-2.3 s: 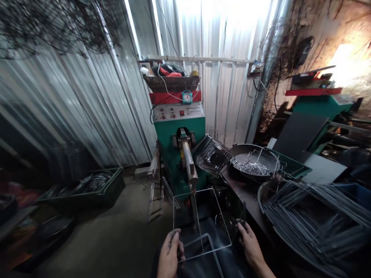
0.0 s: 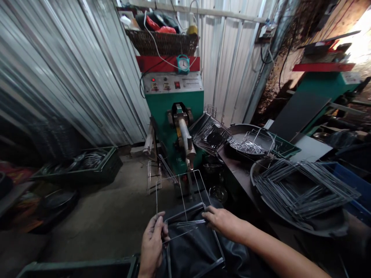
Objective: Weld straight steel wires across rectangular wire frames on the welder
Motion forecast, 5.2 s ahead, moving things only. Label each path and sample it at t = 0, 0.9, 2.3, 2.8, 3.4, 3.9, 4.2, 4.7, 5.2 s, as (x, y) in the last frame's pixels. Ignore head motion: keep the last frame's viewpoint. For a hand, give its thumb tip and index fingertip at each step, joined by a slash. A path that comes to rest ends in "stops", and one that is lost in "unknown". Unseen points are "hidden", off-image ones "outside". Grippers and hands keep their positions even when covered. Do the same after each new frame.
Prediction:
rectangular wire frame with cross wires: (183, 205) (182, 201) (184, 203) (191, 199) (209, 194) (211, 192) (212, 191) (211, 190) (203, 177)
bunch of straight steel wires: (191, 224) (191, 218) (234, 202) (227, 194) (187, 233) (187, 230) (188, 225) (200, 217) (225, 171)
left hand: (163, 217)/(165, 213) (164, 213)/(165, 210) (164, 216)/(164, 213) (174, 206)/(177, 205) (190, 205)/(191, 202) (192, 202)/(193, 200) (192, 200)/(194, 197) (200, 200)/(198, 198) (192, 186)/(190, 187)
right hand: (210, 225)/(202, 217) (208, 217)/(201, 213) (232, 199)/(230, 197) (223, 203)/(223, 197) (201, 223)/(193, 209) (202, 218)/(193, 207) (202, 218)/(194, 204) (213, 209)/(208, 195) (224, 179)/(222, 180)

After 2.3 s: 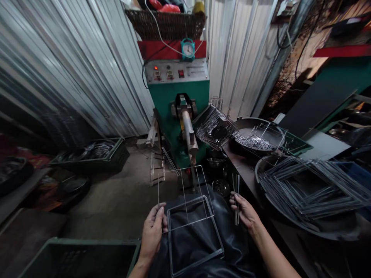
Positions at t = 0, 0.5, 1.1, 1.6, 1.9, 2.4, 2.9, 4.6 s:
rectangular wire frame with cross wires: (185, 197) (192, 194) (211, 190) (213, 188) (214, 186) (213, 185) (206, 173) (205, 149)
bunch of straight steel wires: (237, 199) (230, 191) (187, 227) (187, 224) (189, 219) (201, 212) (228, 167) (225, 143)
left hand: (164, 208)/(166, 205) (175, 200)/(178, 198) (191, 199)/(193, 197) (193, 196)/(195, 194) (193, 195)/(196, 192) (201, 195)/(199, 193) (193, 180)/(192, 181) (193, 153)/(191, 155)
right hand: (235, 196)/(232, 193) (225, 199)/(225, 194) (202, 217)/(194, 204) (202, 213)/(194, 201) (202, 213)/(195, 199) (214, 205)/(209, 191) (227, 176)/(225, 176) (220, 149)/(218, 151)

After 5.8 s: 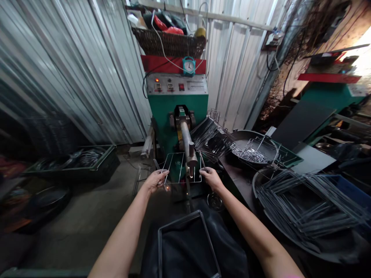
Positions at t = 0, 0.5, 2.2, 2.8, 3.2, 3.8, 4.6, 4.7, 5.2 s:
rectangular wire frame with cross wires: (182, 168) (180, 163) (163, 148) (167, 163) (173, 169) (169, 173) (169, 173) (170, 177) (169, 179)
bunch of straight steel wires: (202, 164) (200, 160) hidden hidden (219, 210) (217, 210) (174, 185) (177, 192) (174, 194)
left hand: (170, 171)/(167, 173) (168, 166)/(164, 168) (167, 159)/(167, 159) (171, 170)/(169, 168) (194, 185)/(189, 181) (163, 181)/(164, 181) (166, 173)/(168, 170) (164, 174)/(167, 172) (175, 176)/(177, 177)

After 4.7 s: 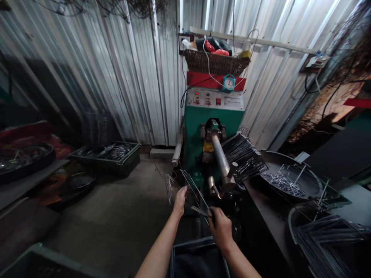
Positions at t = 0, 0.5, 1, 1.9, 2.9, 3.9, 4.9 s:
rectangular wire frame with cross wires: (194, 192) (195, 194) (195, 196) (196, 200) (194, 202) (188, 203) (178, 186)
bunch of straight steel wires: (202, 212) (201, 215) (206, 211) (211, 208) (211, 205) (197, 231) (229, 225)
left hand: (187, 186)/(190, 184) (200, 191)/(200, 192) (190, 196)/(189, 194) unknown
right hand: (210, 211)/(208, 208) (210, 215)/(207, 213) (217, 211)/(214, 209) (217, 211)/(214, 206) (218, 209)/(216, 205) (211, 230)/(205, 225) (223, 237)/(220, 236)

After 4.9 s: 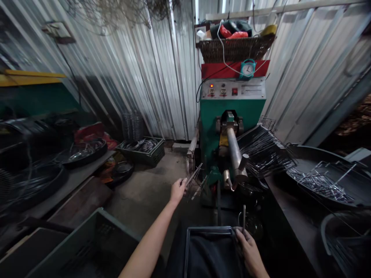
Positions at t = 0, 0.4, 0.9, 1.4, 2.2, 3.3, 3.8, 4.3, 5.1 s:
rectangular wire frame with cross wires: (193, 178) (186, 172) (184, 180) (181, 177) (162, 166) (204, 167) (201, 172) (201, 179) (205, 176)
welded wire rack frame: (200, 188) (200, 188) (200, 188) (200, 188) (200, 188) (200, 188) (200, 188) (204, 183) (208, 178)
left hand: (187, 180)/(188, 182) (185, 177)/(184, 181) (183, 184)/(184, 189) (176, 181)/(178, 185) (160, 180)/(164, 183) (204, 174)/(206, 177) (202, 179)/(204, 182) (204, 191)/(201, 183) (207, 182)/(206, 180)

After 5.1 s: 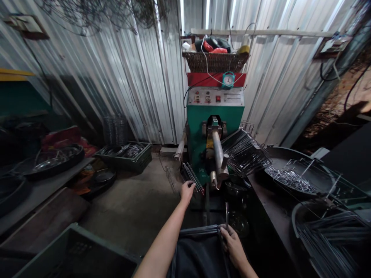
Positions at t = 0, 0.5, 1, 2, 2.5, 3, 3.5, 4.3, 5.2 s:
rectangular wire frame with cross wires: (192, 178) (189, 173) (193, 176) (187, 189) (187, 187) (186, 189) (184, 190) (185, 188) (182, 182)
bunch of straight steel wires: (227, 219) (227, 217) (219, 218) (200, 198) (193, 189) (195, 187) (201, 169) (193, 190) (198, 162)
welded wire rack frame: (172, 178) (172, 178) (172, 178) (184, 187) (183, 187) (181, 188) (179, 190) (180, 188) (175, 183)
welded wire rack frame: (194, 178) (190, 172) (194, 176) (184, 188) (182, 187) (181, 188) (176, 190) (178, 188) (169, 183)
left hand: (195, 183)/(194, 182) (196, 178)/(192, 178) (194, 180)/(192, 180) (190, 189)/(192, 190) (188, 192)/(189, 191) (188, 193)/(188, 192) (187, 192)/(187, 192) (189, 193)/(189, 192) (183, 189)/(185, 194)
right hand: (221, 227)/(219, 230) (220, 228)/(219, 230) (212, 224)/(210, 222) unknown

